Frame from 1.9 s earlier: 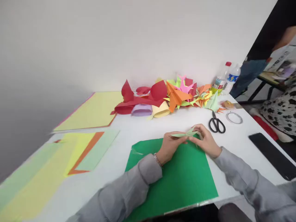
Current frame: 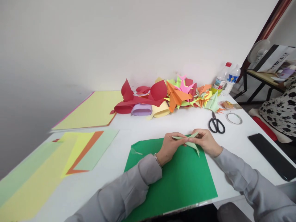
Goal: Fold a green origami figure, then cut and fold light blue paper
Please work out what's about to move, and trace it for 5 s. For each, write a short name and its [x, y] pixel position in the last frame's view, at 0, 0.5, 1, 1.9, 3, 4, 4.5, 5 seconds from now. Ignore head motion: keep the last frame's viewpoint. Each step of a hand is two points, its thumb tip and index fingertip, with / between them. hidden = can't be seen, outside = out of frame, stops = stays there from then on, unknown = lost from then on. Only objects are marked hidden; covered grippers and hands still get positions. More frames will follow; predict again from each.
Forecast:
left hand: [190, 139]/[188, 140] [184, 130]/[187, 137] [185, 133]/[184, 135] [181, 129]/[182, 133] [181, 129]/[180, 137] [181, 130]/[180, 138] [181, 130]/[180, 139] [184, 133]/[183, 132]
right hand: [187, 141]/[191, 141] [189, 139]/[192, 138] [192, 136]/[194, 135] stops

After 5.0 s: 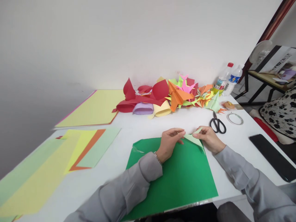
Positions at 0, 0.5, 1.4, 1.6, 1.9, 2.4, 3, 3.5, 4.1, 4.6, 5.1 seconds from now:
left hand: [186, 132]/[184, 131] [186, 132]/[185, 128] [189, 136]/[185, 130] [188, 135]/[185, 132] [185, 131]/[184, 131] [184, 131]/[183, 128] [185, 132]/[185, 134] [191, 140]/[188, 138] [191, 141]/[188, 141] [192, 141]/[188, 132] [194, 143]/[190, 141]

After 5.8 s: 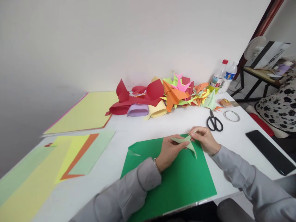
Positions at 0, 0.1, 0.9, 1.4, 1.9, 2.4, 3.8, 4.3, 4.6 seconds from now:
light green origami figure: [188, 142] [188, 142] [187, 142] [187, 143] [187, 142] [186, 144] [182, 136] [183, 135] [182, 133]
left hand: [191, 143]/[186, 144] [190, 142]/[186, 144] [189, 142]/[185, 144] [189, 142]/[185, 145] [189, 143]/[187, 145] [189, 144]/[189, 146] [185, 139]/[182, 134] [185, 138]/[182, 134] [185, 137]/[181, 133]
right hand: [190, 135]/[190, 137] [190, 135]/[190, 137] [190, 136]/[190, 136] [191, 136]/[192, 138] [188, 145]/[188, 141] [188, 147]/[190, 144] [188, 136]/[190, 137] stops

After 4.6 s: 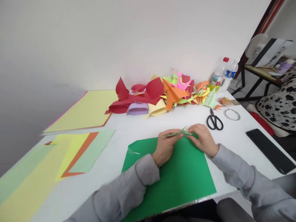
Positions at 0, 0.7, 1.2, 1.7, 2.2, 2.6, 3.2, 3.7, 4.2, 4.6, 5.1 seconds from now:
light green origami figure: [182, 132] [179, 130] [177, 129] [177, 130] [177, 130] [177, 129] [178, 130] [187, 130] [189, 133] stops
left hand: [184, 136]/[181, 132] [182, 132]/[179, 131] [180, 130]/[176, 130] [182, 131]/[176, 132] [186, 135]/[181, 136] [185, 136]/[182, 134] [184, 133]/[181, 136] [186, 134]/[188, 143] [188, 137]/[188, 145] [188, 136]/[191, 145] [193, 142]/[190, 148]
right hand: [188, 135]/[188, 134] [187, 135]/[188, 137] [187, 134]/[187, 134] [184, 139]/[187, 138] [184, 138]/[185, 140] [185, 138]/[184, 143] [182, 142]/[185, 144] [190, 130]/[191, 130] [188, 134]/[189, 133] [188, 132]/[190, 135] [187, 132]/[191, 138]

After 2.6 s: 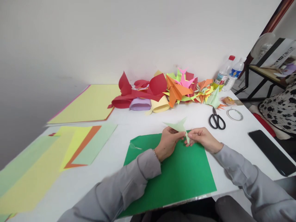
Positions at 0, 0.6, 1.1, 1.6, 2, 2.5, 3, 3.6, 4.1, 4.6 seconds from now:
light green origami figure: [180, 126] [181, 127] [190, 128] [192, 131] [191, 131] [191, 133] [191, 132] [194, 129] stops
left hand: [188, 133]/[184, 132] [187, 130]/[184, 133] [189, 132]/[190, 141] [191, 135]/[190, 143] [191, 134]/[193, 143] [196, 140]/[192, 146] [195, 139]/[192, 145] [190, 133]/[187, 133] [187, 129]/[185, 135] [186, 126]/[185, 133]
right hand: [188, 136]/[186, 140] [185, 139]/[187, 141] [193, 128]/[194, 128] [191, 132]/[191, 131] [191, 130]/[192, 133] [190, 129]/[194, 135] [190, 128]/[195, 134] [191, 133]/[193, 131] [189, 134]/[196, 134] [189, 133]/[196, 135]

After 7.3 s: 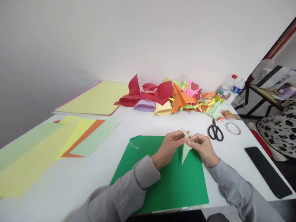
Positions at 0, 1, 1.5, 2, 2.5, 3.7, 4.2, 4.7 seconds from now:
light green origami figure: [186, 147] [184, 150] [185, 148] [181, 147] [180, 147] [185, 142] [186, 141] [188, 136]
left hand: [190, 138]/[190, 137] [186, 134]/[182, 141] [190, 137]/[187, 142] [188, 138]/[184, 143] [188, 137]/[184, 142] [188, 135]/[184, 145] [189, 137]/[185, 145] [190, 139]/[183, 147]
right hand: [186, 142]/[190, 143] [183, 146]/[185, 149] [185, 143]/[186, 144] [182, 146]/[184, 152] [183, 144]/[184, 150] [187, 139]/[187, 144] [187, 139]/[189, 145] [189, 139]/[192, 146]

